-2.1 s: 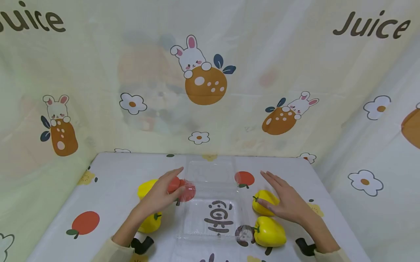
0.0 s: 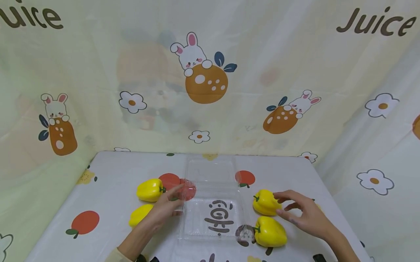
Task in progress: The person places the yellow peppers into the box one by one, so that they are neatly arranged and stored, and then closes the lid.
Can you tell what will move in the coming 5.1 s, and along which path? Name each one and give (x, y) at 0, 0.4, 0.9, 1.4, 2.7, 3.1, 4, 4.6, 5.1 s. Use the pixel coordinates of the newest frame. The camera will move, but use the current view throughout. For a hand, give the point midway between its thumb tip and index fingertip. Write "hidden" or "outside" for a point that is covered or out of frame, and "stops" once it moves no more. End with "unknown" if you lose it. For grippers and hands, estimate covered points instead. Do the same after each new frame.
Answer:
yellow bell pepper: (270, 232) (270, 232) (270, 232) (270, 232) (270, 232) (271, 230) (269, 222) (262, 219) (255, 218)
right hand: (279, 200) (280, 211) (276, 223) (275, 224) (273, 224) (273, 222) (272, 214) (266, 213) (259, 210)

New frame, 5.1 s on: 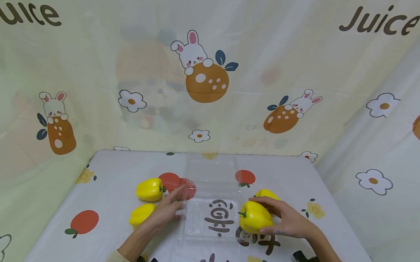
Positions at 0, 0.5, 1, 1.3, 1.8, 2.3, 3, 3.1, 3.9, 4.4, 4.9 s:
yellow bell pepper: (256, 218) (250, 217) (245, 217) (242, 218) (238, 219) (236, 221) (234, 221) (234, 222) stops
right hand: (259, 210) (253, 210) (248, 211) (246, 212) (241, 214) (239, 215) (236, 215) (236, 216) (232, 220) stops

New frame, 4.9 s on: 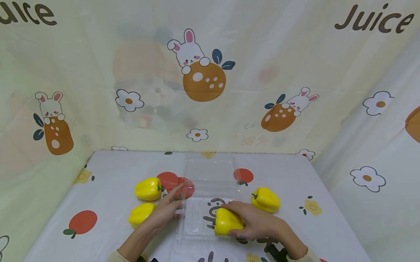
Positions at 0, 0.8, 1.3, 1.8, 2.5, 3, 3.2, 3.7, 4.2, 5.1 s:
right hand: (229, 217) (230, 215) (231, 213) (235, 209) (244, 203) (253, 198) (256, 196) (263, 193) stops

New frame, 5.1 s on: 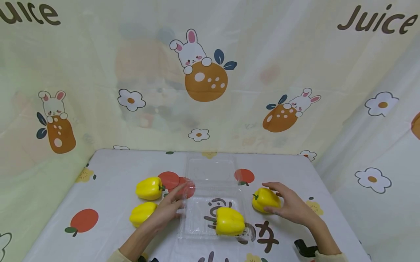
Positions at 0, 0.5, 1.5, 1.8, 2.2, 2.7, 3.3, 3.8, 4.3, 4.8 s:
yellow bell pepper: (266, 201) (266, 200) (266, 200) (266, 200) (266, 200) (266, 199) (265, 197) (263, 196) (260, 195) (256, 194)
right hand: (267, 194) (268, 195) (268, 195) (268, 195) (267, 194) (268, 193) (266, 192) (264, 190) (261, 190) (258, 190)

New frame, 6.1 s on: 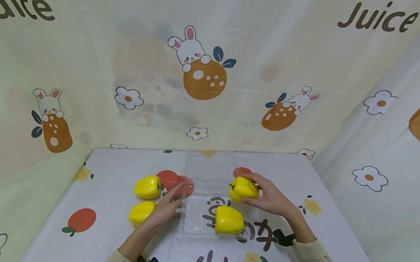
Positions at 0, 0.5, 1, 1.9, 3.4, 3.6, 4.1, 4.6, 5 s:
yellow bell pepper: (243, 190) (238, 190) (235, 190) (230, 192) stops
right hand: (246, 185) (240, 185) (237, 185) (232, 188) (231, 191) stops

